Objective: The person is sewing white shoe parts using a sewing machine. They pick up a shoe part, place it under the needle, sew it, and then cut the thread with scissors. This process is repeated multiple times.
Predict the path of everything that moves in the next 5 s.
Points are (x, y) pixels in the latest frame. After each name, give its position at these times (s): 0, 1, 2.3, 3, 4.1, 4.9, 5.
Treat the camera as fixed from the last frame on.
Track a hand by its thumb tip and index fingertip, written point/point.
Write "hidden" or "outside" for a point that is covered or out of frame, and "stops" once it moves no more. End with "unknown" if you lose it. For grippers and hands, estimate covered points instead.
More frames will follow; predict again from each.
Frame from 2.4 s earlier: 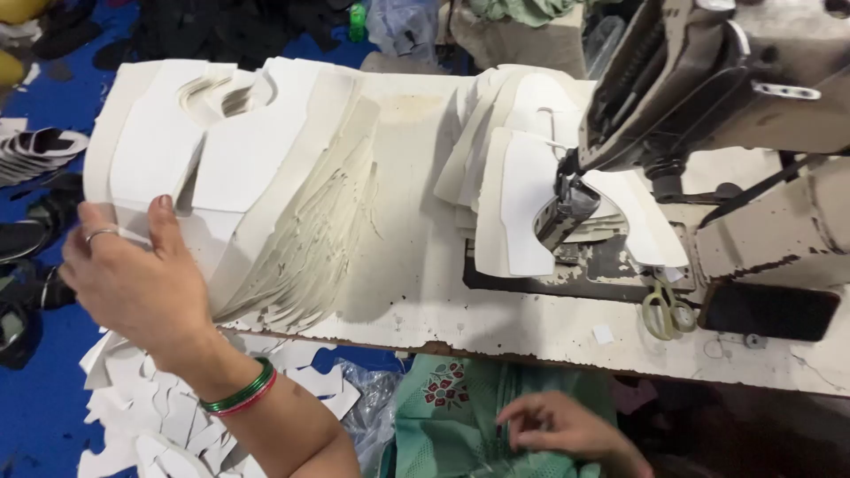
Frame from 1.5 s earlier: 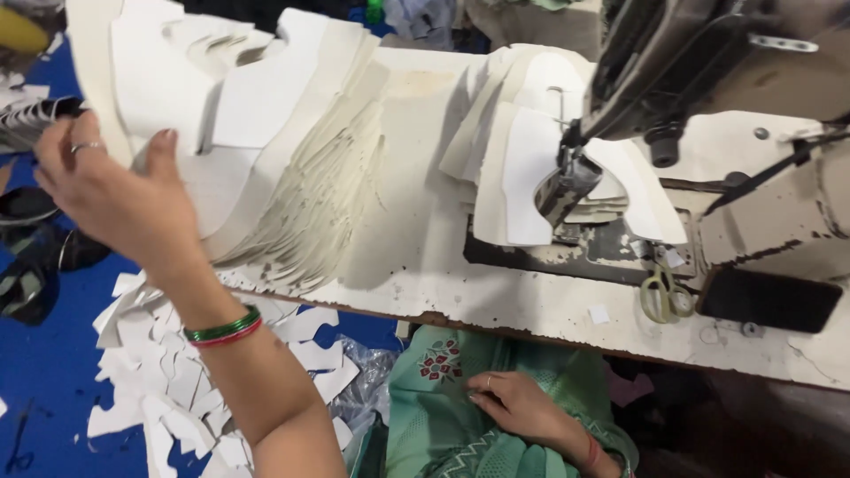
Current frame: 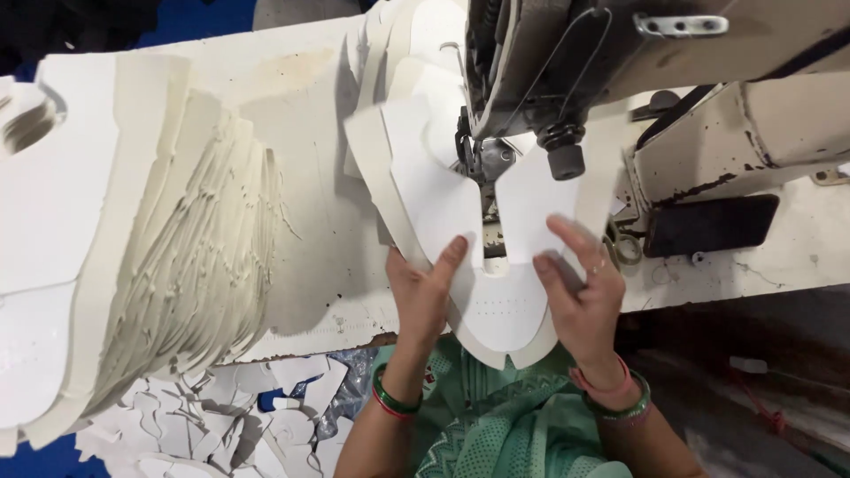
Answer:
yellow-green handled scissors: (619, 239) (619, 239) (591, 206) (562, 205) (639, 217) stops
white shoe upper with cream lining: (489, 239) (487, 223) (469, 187) (469, 187) (497, 195) stops
left hand: (462, 241)/(434, 217) (456, 215)/(428, 199) (436, 41)/(442, 44) (436, 39)/(436, 50) (470, 211)/(463, 184) (474, 208)/(460, 179) (479, 212)/(461, 176)
right hand: (537, 259)/(553, 225) (526, 235)/(545, 202) (595, 226)/(605, 209) (578, 211)/(555, 221) (570, 223)/(564, 182) (540, 230)/(556, 191) (539, 227)/(555, 190)

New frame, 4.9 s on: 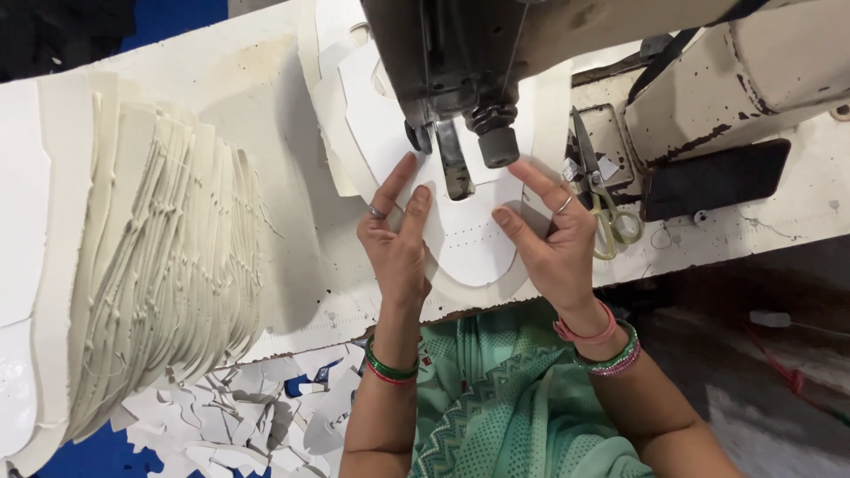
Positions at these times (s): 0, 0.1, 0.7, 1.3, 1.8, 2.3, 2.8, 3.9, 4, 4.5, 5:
white shoe upper with cream lining: (454, 179) (454, 178) (453, 161) (447, 145) (453, 152) (452, 169) (452, 169) (453, 171) (452, 171) (415, 190) (419, 192)
left hand: (427, 193)/(411, 161) (431, 196)/(411, 158) (433, 176)/(406, 127) (411, 152)/(397, 96) (396, 116)/(419, 82) (307, 95)/(326, 119) (448, 205)/(408, 151) (433, 183)/(391, 124) (430, 180)/(390, 119) (398, 170)/(404, 92) (420, 214)/(398, 158)
right hand: (496, 210)/(511, 167) (497, 207)/(511, 164) (493, 185)/(508, 138) (486, 164)/(498, 120) (462, 211)/(484, 159) (528, 175)/(527, 169) (467, 165)/(453, 120) (466, 167)/(434, 142) (467, 167)/(435, 140) (448, 199)/(423, 157) (459, 206)/(446, 169)

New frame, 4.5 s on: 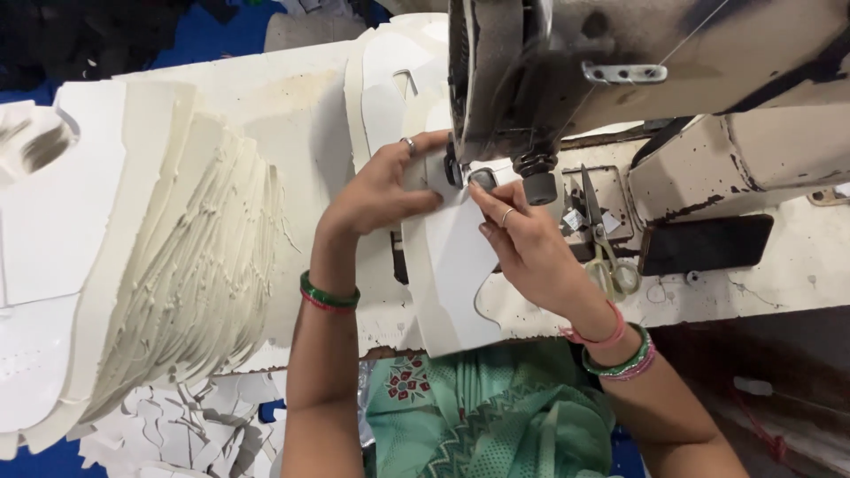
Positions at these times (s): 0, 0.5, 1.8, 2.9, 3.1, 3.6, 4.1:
left hand: (439, 199)/(452, 133) (454, 241)/(440, 189) (441, 218)/(426, 200) (440, 201)/(428, 206) (441, 199)/(430, 179) (451, 195)/(447, 183) (449, 195)/(447, 182)
right hand: (483, 230)/(467, 190) (491, 237)/(482, 203) (483, 242)/(479, 201) (484, 240)/(479, 192) (482, 239)/(471, 191) (481, 240)/(469, 189) (477, 246)/(477, 209)

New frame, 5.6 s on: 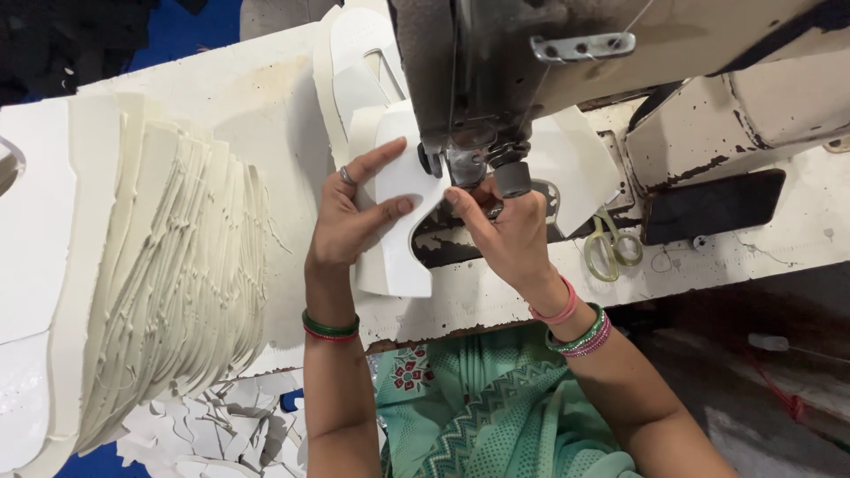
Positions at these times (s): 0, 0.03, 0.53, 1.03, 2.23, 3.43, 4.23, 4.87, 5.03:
yellow-green handled scissors: (606, 231) (606, 231) (606, 231) (606, 231) (606, 231) (606, 231) (606, 231) (599, 218) (597, 213)
white shoe upper with cream lining: (418, 179) (418, 179) (393, 152) (415, 155) (415, 155) (415, 155) (415, 155) (566, 179) (564, 172)
white shoe upper with cream lining: (33, 285) (33, 285) (33, 285) hidden (451, 408) (464, 224) (469, 211) (463, 203) (463, 203)
left hand: (414, 207)/(404, 147) (414, 205)/(404, 145) (401, 175)/(384, 115) unknown
right hand: (453, 193)/(465, 203) (454, 193)/(468, 203) (476, 296)/(470, 283) (460, 393)/(446, 387) (515, 462)/(494, 393) (515, 234)/(562, 176) (517, 213)/(564, 152) (588, 253)/(602, 228) (592, 247)/(612, 220)

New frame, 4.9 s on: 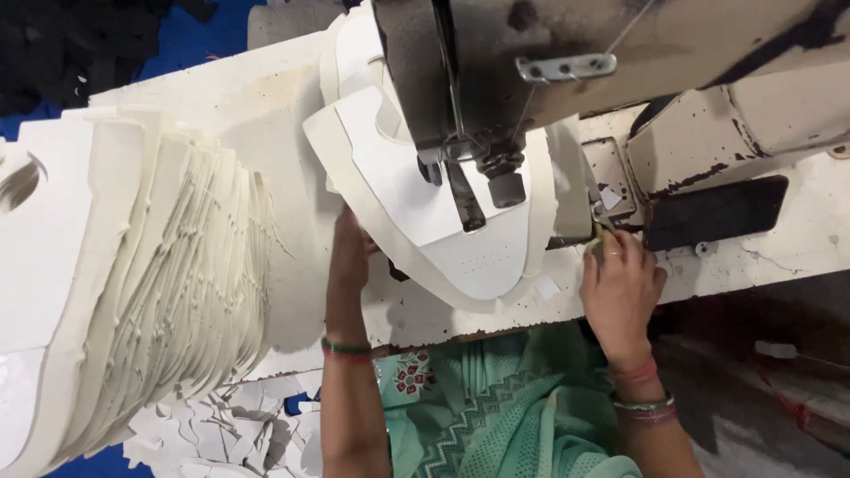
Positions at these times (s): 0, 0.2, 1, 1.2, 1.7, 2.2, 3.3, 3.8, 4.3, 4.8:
yellow-green handled scissors: (600, 219) (599, 213) (580, 270) (547, 243) (602, 241) (591, 241) stops
white shoe upper with cream lining: (568, 179) (566, 172) (489, 137) (459, 123) (346, 71) stops
white shoe upper with cream lining: (454, 212) (454, 212) (454, 212) (454, 212) (454, 212) (434, 224) (411, 223) (419, 212) (423, 213) (427, 216)
left hand: (354, 210)/(367, 204) (384, 198)/(382, 168) (363, 28)/(353, 55) (381, 30)/(374, 44) (318, 164)/(284, 144) (391, 255)/(366, 230) (426, 256)/(418, 233) (440, 250)/(436, 223) (426, 257)/(442, 222) (409, 254)/(381, 237)
right hand: (590, 255)/(604, 229) (595, 249)/(615, 221) (622, 283)/(543, 265) (555, 235)/(514, 250) (589, 258)/(601, 236) (480, 272)/(465, 230) (466, 247)/(459, 232) (463, 249)/(455, 240) (469, 233)/(455, 231) (465, 225)/(463, 226)

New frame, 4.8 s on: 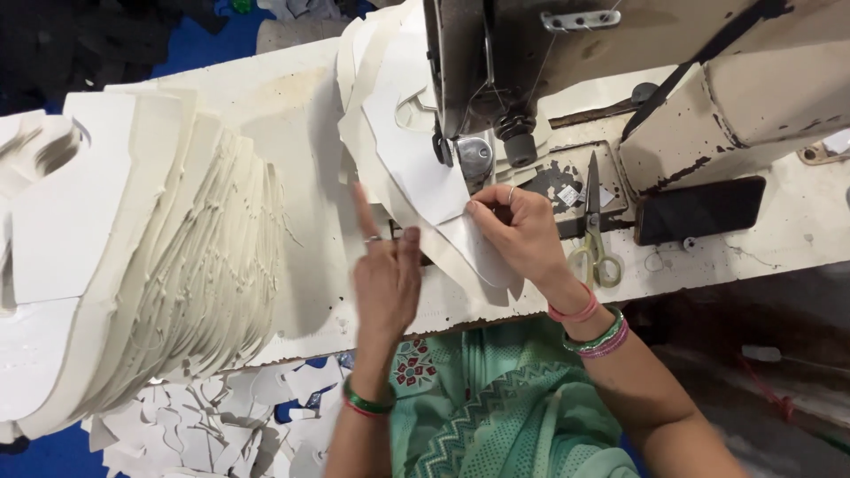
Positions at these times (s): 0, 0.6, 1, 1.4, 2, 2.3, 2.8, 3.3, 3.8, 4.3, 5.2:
white shoe upper with cream lining: (438, 193) (467, 189) (472, 186) (476, 182) (475, 176) (474, 172) (473, 168) (470, 163) (479, 174) (478, 186) (470, 194)
left hand: (418, 233)/(390, 220) (451, 201)/(433, 178) (445, 199)/(433, 176) (443, 193)/(432, 171) (442, 180)/(428, 157) (441, 173)/(427, 150) (439, 162)/(426, 138) (437, 153)/(426, 129) (440, 131)/(449, 110) (367, 97)/(354, 70) (484, 223)/(448, 180)
right hand: (471, 206)/(468, 209) (551, 195)/(575, 165) (523, 227)/(532, 192) (505, 215)/(517, 177) (501, 206)/(509, 173) (496, 202)/(505, 163) (497, 196)/(504, 160) (497, 192)/(507, 178) (482, 229)/(499, 185) (535, 192)/(533, 170) (544, 136)/(560, 120)

